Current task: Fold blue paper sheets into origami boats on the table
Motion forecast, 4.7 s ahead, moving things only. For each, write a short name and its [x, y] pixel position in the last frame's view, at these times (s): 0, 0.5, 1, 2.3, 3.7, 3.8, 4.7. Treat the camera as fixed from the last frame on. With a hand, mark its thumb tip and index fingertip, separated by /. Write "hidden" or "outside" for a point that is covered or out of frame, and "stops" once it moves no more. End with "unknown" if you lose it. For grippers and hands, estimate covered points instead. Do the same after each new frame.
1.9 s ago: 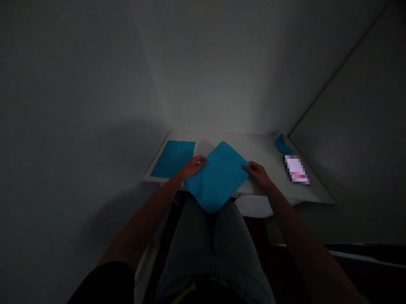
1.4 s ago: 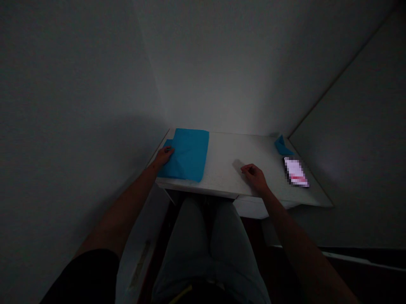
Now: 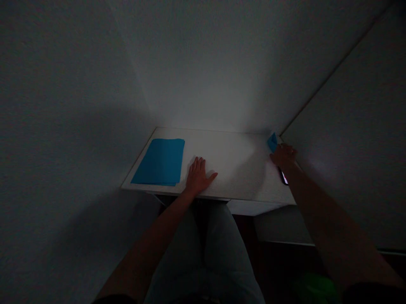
creased blue origami paper: [273, 144] [253, 148] [212, 174] [213, 179] stops
left hand: [215, 173]/[206, 160] [216, 173]/[209, 160] [208, 165]/[204, 158] [206, 169]/[208, 165] [208, 169]/[208, 167] [207, 168]/[206, 166] [209, 171]/[209, 169]
right hand: [271, 153]/[276, 148] [250, 154]/[249, 151] [210, 184]/[207, 171] [218, 172]/[217, 173] [215, 174]/[215, 172] [217, 174]/[216, 171] [217, 177]/[216, 174]

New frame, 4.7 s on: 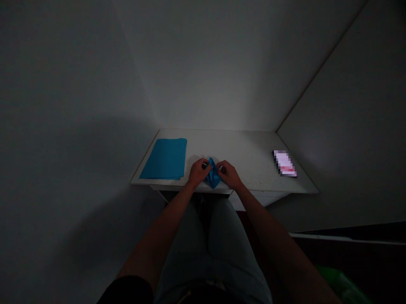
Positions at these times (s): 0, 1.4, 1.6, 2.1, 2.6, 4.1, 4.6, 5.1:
creased blue origami paper: [213, 172] [214, 164] [214, 163] [211, 162] [215, 162] [207, 164] [190, 157] [166, 158]
left hand: [210, 165]/[210, 164] [213, 166]/[208, 162] [208, 162]/[207, 163] [204, 158]/[204, 161] [208, 155]/[208, 158] [186, 149]/[185, 151] [168, 139]/[168, 139] [153, 171]/[144, 167]
right hand: [218, 170]/[216, 168] [222, 167]/[217, 166] [222, 166]/[217, 165] [215, 167]/[215, 164] [217, 163]/[219, 162] [240, 158]/[236, 162] [230, 158]/[230, 162] [226, 160]/[226, 163]

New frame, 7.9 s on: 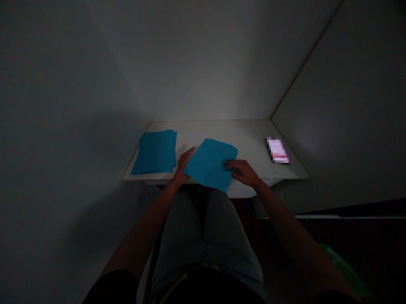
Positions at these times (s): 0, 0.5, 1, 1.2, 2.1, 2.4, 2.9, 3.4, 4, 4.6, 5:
creased blue origami paper: [212, 164] [214, 157] [213, 159] [212, 160] [217, 163] [219, 167] [215, 164] [215, 167] [215, 169] [221, 145] [214, 161]
left hand: [199, 165]/[197, 152] [199, 163]/[198, 161] [203, 167]/[202, 154] [205, 170]/[206, 159] [207, 183]/[210, 165] [204, 171]/[206, 171] [201, 159]/[201, 155] [204, 163]/[208, 155] [204, 160]/[205, 159] [199, 147]/[203, 145] [198, 170]/[204, 165]
right hand: [230, 173]/[225, 170] [229, 167]/[233, 173] [230, 162]/[229, 152] [211, 165]/[207, 156] [227, 182]/[224, 161] [236, 173]/[233, 172] [226, 160]/[226, 154] [225, 162]/[224, 156] [225, 160]/[224, 159] [240, 147]/[236, 142] [232, 167]/[226, 165]

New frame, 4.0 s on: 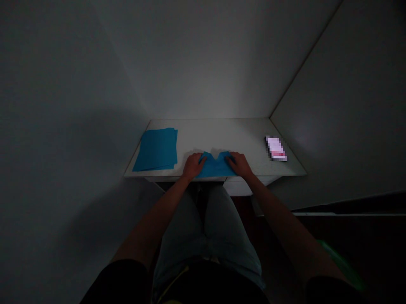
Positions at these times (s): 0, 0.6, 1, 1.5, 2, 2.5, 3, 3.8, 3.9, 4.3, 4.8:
creased blue origami paper: [215, 166] [222, 142] [214, 158] [216, 156] [216, 155] [219, 161] [218, 156] [221, 158] stops
left hand: [205, 157]/[206, 157] [200, 145]/[204, 142] [198, 167]/[204, 162] [210, 159]/[206, 151] [211, 163]/[214, 157] [210, 161]/[212, 156] [215, 167]/[214, 158] [215, 165]/[215, 164] [214, 164]/[215, 164] [212, 161]/[213, 161] [209, 161]/[210, 155]
right hand: [226, 158]/[224, 157] [241, 144]/[236, 140] [232, 165]/[227, 162] [223, 157]/[223, 147] [221, 165]/[221, 162] [220, 166]/[216, 161] [220, 164]/[221, 154] [228, 169]/[226, 163] [229, 166]/[226, 163] [230, 163]/[228, 164] [232, 160]/[230, 161]

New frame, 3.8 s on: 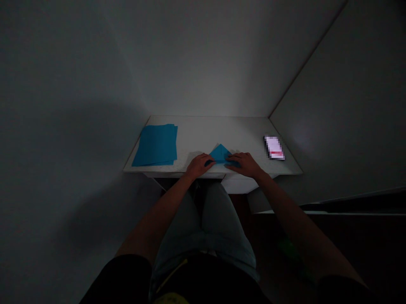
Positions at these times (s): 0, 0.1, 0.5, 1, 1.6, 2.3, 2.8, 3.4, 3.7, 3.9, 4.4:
creased blue origami paper: [220, 155] [220, 155] [221, 157] [220, 157] [221, 158] [220, 158] [221, 159] [224, 162] [223, 160] [223, 158] [218, 164]
left hand: [215, 162]/[215, 162] [214, 161]/[214, 162] [212, 159]/[213, 158] [209, 158]/[210, 152] [213, 161]/[212, 157] [208, 162]/[212, 158] [212, 165]/[213, 159] [216, 169]/[211, 154] [212, 160]/[212, 156] [205, 157]/[208, 156] [200, 167]/[203, 168]
right hand: [227, 167]/[225, 160] [228, 164]/[225, 161] [230, 160]/[227, 161] [231, 158]/[229, 159] [232, 157]/[229, 158] [234, 158]/[231, 156] [228, 162]/[232, 155] [230, 165]/[235, 159] [235, 158]/[234, 156] [237, 155]/[234, 154] [235, 166]/[230, 164]

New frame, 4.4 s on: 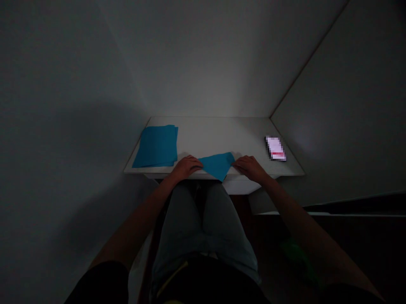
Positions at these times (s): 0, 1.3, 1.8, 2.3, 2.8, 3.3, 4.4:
creased blue origami paper: [218, 165] [219, 167] [220, 171] [221, 168] [220, 150] [220, 152] [220, 153]
left hand: [201, 168]/[204, 169] [204, 170]/[202, 160] [203, 169]/[205, 167] [206, 167]/[206, 166] [207, 155]/[205, 154] [208, 156]/[205, 155] [210, 158]/[207, 161]
right hand: [236, 167]/[231, 165] [232, 165]/[230, 159] [234, 164]/[233, 163] [233, 173]/[233, 168] [233, 152]/[235, 149] [230, 156]/[233, 149] [231, 153]/[230, 151]

